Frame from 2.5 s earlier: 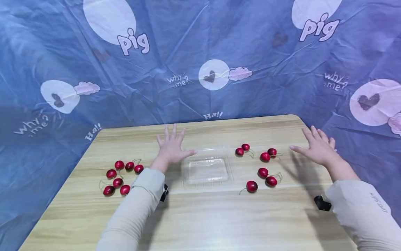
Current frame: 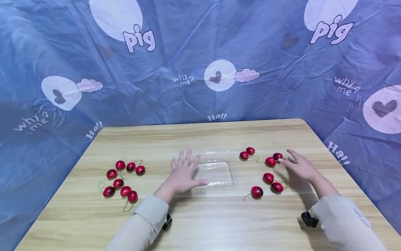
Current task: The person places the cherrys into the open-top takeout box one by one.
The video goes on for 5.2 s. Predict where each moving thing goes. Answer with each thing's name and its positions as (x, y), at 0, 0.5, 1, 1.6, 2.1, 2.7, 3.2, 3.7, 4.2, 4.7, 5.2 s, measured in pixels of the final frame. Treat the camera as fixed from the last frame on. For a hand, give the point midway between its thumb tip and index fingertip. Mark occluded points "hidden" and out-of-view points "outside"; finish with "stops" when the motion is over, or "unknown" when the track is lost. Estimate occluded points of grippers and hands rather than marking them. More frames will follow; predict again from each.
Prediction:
pair of red cherries: (274, 160) (274, 160) (274, 160) (274, 160) (274, 160) (274, 160) (274, 161) (275, 160) (276, 157) (270, 155) (260, 154)
right hand: (291, 155) (296, 155) (299, 156) (296, 158) (293, 158) (291, 158) (294, 161) (295, 161) (296, 158) (291, 154) (279, 153)

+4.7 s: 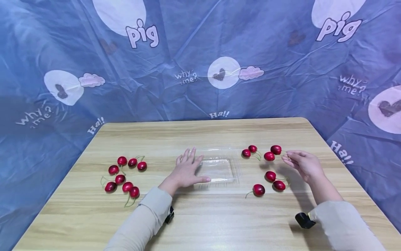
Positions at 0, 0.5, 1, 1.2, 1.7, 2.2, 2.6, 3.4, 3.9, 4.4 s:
pair of red cherries: (273, 153) (263, 152) (256, 153) (254, 153) (248, 155) (241, 157) (236, 158) (230, 162) (227, 164) (226, 167)
right hand: (293, 154) (282, 152) (275, 151) (274, 151) (267, 152) (259, 152) (253, 153) (245, 155) (240, 155) (236, 156)

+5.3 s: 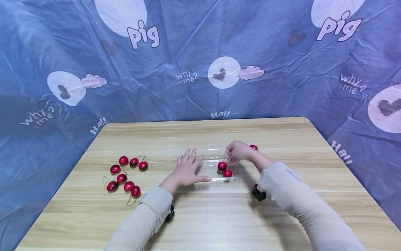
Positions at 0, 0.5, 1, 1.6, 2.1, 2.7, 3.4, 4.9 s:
right hand: (232, 159) (228, 159) (230, 156) (236, 152) (241, 150) (251, 151) (262, 153) (269, 157)

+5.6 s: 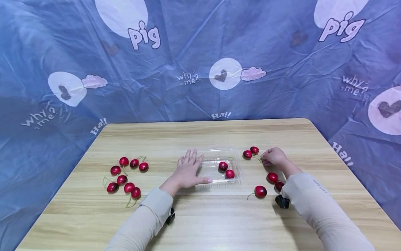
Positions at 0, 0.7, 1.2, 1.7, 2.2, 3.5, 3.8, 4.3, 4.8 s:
pair of red cherries: (251, 153) (251, 151) (251, 150) (246, 147) (246, 140) (229, 149) (226, 154) (223, 161) (223, 166)
right hand: (267, 159) (267, 156) (267, 153) (262, 149) (262, 143) (245, 150) (241, 153) (238, 159) (237, 161)

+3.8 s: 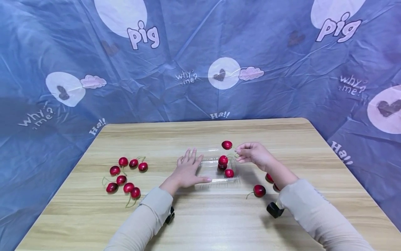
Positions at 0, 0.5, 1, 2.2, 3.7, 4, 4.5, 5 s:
pair of red cherries: (225, 153) (222, 160) (222, 165) (220, 162) (218, 166) stops
right hand: (241, 153) (237, 158) (236, 161) (233, 158) (248, 157) (253, 158) (263, 159) (274, 163)

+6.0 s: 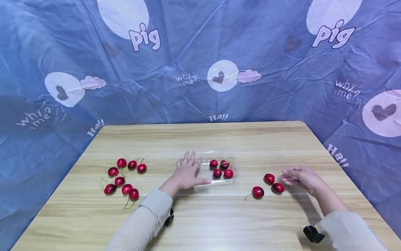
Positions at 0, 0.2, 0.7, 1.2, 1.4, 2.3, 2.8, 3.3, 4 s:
pair of red cherries: (273, 183) (273, 183) (273, 183) (273, 183) (273, 183) (275, 184) (275, 180) (270, 174) (259, 167)
right hand: (288, 175) (291, 176) (298, 181) (295, 185) (293, 184) (290, 180) (292, 176) (288, 169) (275, 161)

